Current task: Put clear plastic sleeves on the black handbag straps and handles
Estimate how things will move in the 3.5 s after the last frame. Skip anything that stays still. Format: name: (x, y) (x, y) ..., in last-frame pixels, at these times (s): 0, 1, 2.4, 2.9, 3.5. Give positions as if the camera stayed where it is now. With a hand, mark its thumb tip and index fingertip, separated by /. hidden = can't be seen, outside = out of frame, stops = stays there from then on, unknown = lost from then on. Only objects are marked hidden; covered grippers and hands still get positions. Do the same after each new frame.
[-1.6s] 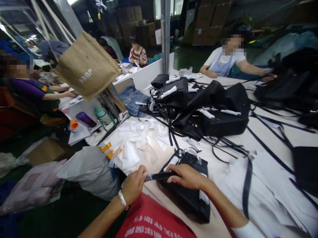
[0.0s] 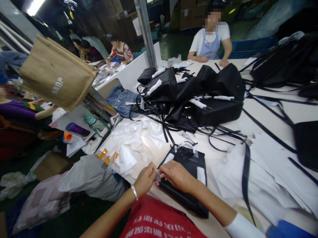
black handbag with gold zipper: (185, 180) (184, 177) (189, 174) stops
clear plastic sleeve: (157, 177) (169, 158) (170, 154) (161, 159) (165, 157)
left hand: (157, 170)/(157, 174) (170, 155)/(168, 158) (175, 148)/(173, 151) (176, 146)/(175, 147) (183, 145)/(182, 148)
right hand: (165, 174)/(164, 173) (178, 156)/(177, 155) (180, 150)/(180, 150) (188, 146)/(188, 144) (190, 146)/(189, 144)

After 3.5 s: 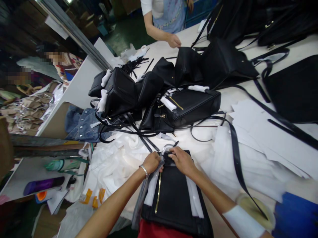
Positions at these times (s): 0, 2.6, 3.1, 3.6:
black handbag with gold zipper: (176, 192) (168, 206) (154, 222) outside
clear plastic sleeve: (145, 185) (148, 185) (138, 197) (119, 219)
left hand: (162, 157)/(162, 161) (173, 162)/(173, 166) unknown
right hand: (169, 156)/(168, 153) (174, 157)/(174, 159) (150, 147)/(150, 141) (133, 181)/(134, 177)

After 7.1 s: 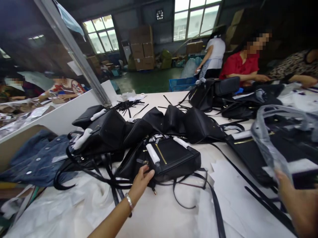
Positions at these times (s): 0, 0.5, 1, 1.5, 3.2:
black handbag with gold zipper: (171, 157) (173, 163) outside outside outside

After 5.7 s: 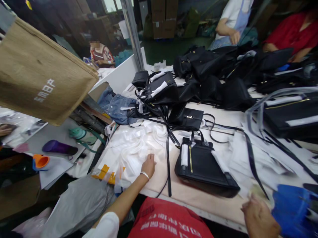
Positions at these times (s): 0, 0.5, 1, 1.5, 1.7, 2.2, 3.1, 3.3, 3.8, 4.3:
clear plastic sleeve: (149, 157) (150, 165) (142, 172) (143, 169) (145, 168) (138, 172) (142, 169) (138, 152) (134, 147) (139, 153)
left hand: (155, 164)/(155, 157) (154, 163)/(152, 167) (145, 158)/(145, 159) (144, 160)/(145, 160) (145, 159)/(145, 161) (135, 156)/(134, 158) (140, 166)/(140, 169) (127, 151)/(127, 154) (117, 138)/(118, 138) (124, 146)/(125, 146)

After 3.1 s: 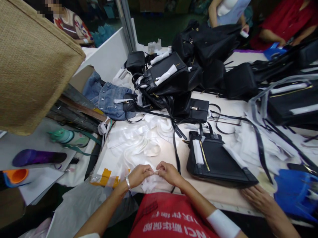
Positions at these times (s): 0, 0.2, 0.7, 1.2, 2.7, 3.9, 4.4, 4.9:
clear plastic sleeve: (154, 175) (146, 154) (141, 150) (148, 155) (158, 179) (178, 182) (182, 174) (171, 183)
left hand: (153, 172)/(153, 174) (135, 156)/(135, 159) (121, 143)/(122, 142) (130, 150)/(131, 150) (153, 169)/(152, 169) (175, 179)/(175, 179) unknown
right hand: (158, 171)/(158, 169) (160, 153)/(162, 157) (161, 155)/(163, 158) (168, 158)/(168, 151) (164, 185)/(164, 186) (186, 175)/(182, 171) (178, 173)/(182, 173) (180, 185)/(179, 186)

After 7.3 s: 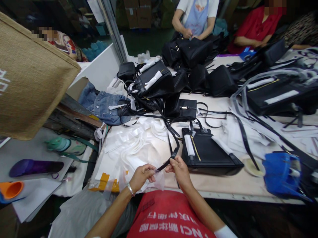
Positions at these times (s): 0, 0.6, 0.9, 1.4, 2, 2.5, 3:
clear plastic sleeve: (157, 178) (162, 179) (163, 178) (165, 178) (154, 173) (161, 172) (162, 175)
left hand: (155, 171)/(156, 171) (161, 174)/(158, 176) (163, 168)/(161, 171) (165, 168)/(163, 171) (138, 143)/(131, 136) (161, 161)/(160, 163) (167, 168)/(165, 168)
right hand: (172, 160)/(172, 161) (172, 163)/(172, 165) (169, 166)/(171, 170) (170, 166)/(172, 168) (167, 169)/(170, 172) (169, 161)/(167, 160) (166, 165)/(169, 169)

